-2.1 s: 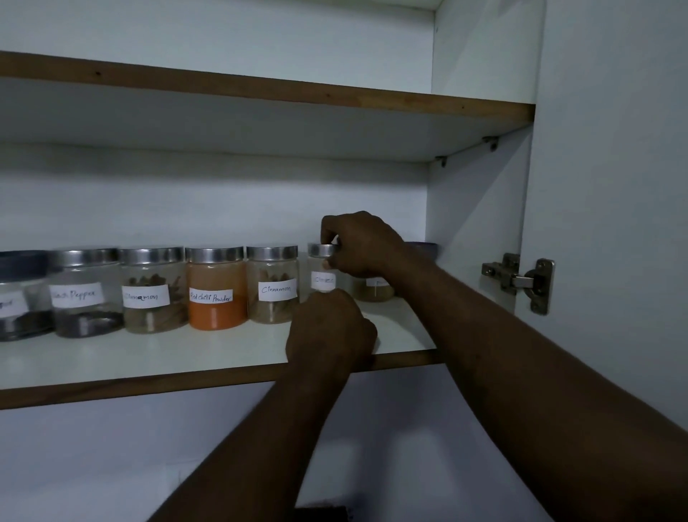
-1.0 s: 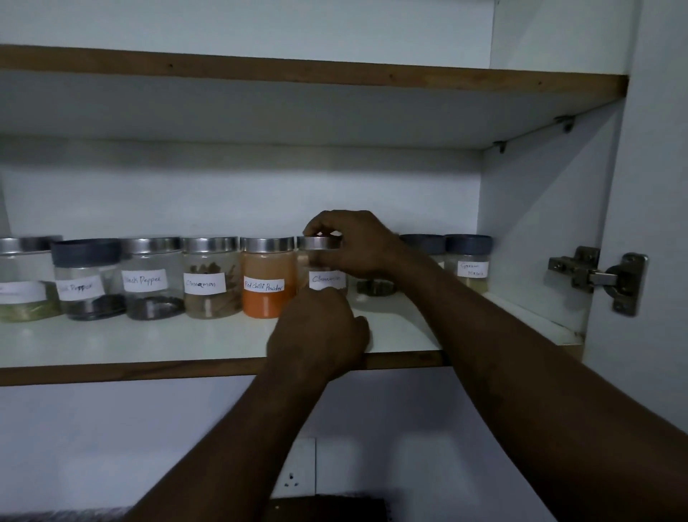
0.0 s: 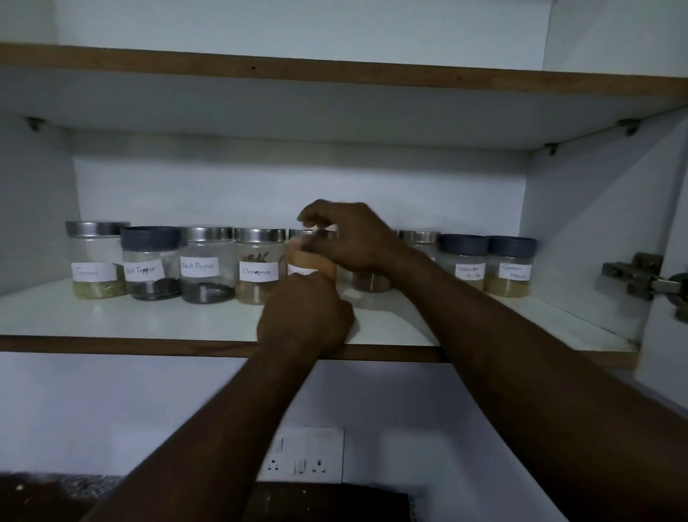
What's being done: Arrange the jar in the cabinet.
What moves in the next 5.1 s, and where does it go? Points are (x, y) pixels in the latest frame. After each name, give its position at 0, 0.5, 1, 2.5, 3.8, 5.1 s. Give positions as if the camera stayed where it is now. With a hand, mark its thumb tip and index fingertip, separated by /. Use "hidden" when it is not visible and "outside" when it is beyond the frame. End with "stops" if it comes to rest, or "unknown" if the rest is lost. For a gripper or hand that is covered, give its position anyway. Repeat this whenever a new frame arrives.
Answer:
red chilli powder jar: (312, 259) (332, 259) stops
black pepper jar with silver lid: (208, 265) (208, 265) (208, 265) (239, 255) stops
fennel jar with silver lid: (98, 259) (98, 259) (98, 259) (98, 259) (98, 259) (61, 249)
left hand: (343, 295)/(327, 297) (338, 302)/(320, 313) (324, 299)/(309, 295) (211, 302)/(193, 305) (110, 282)/(98, 283) (72, 286)/(80, 288)
right hand: (295, 240)/(304, 224) (333, 243)/(330, 227) (313, 232)/(312, 200) (233, 249)/(226, 228) (123, 224)/(145, 191) (73, 256)/(75, 243)

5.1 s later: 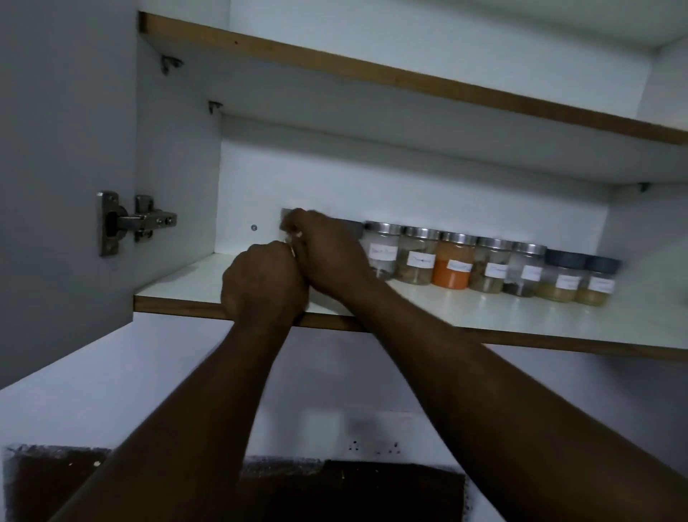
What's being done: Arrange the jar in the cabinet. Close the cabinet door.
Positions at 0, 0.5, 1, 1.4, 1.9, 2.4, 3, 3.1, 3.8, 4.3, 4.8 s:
fennel jar with silver lid: (290, 234) (322, 241) (322, 241) (322, 241) (322, 241) (322, 241) hidden hidden hidden hidden hidden
wooden cabinet door with white inside: (67, 172) (67, 172) (67, 172) (67, 172) outside outside (323, 74) (319, 79) (334, 92) stops
left hand: (281, 268)/(281, 270) (300, 295)/(310, 291) (189, 506)/(173, 444) unknown
right hand: (292, 241)/(287, 229) (356, 311)/(354, 309) outside/(198, 471) unknown

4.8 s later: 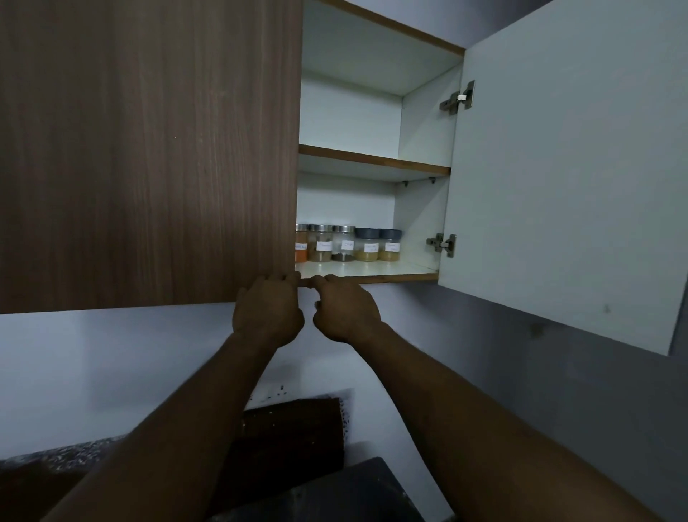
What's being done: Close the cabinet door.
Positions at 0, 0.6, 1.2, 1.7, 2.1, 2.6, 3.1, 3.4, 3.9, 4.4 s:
wooden cabinet door with white inside: (568, 172) (568, 172) (568, 172) (607, 149) (599, 151) (555, 146) (444, 158) (409, 156) (393, 160) (402, 159)
left hand: (296, 306)/(295, 277) (448, 280)/(454, 265) outside (676, 307)/outside outside (586, 282)/(589, 259) (417, 270)/(414, 244) (351, 291)/(348, 237) (304, 310)/(310, 269) (295, 313)/(303, 265)
right hand: (315, 308)/(309, 280) (471, 296)/(461, 282) (679, 329)/outside (647, 339)/(682, 300) (677, 318)/(672, 317) (576, 306)/(584, 322) (399, 296)/(420, 292) (332, 285)/(359, 260) (317, 308)/(318, 269) (333, 291)/(330, 260)

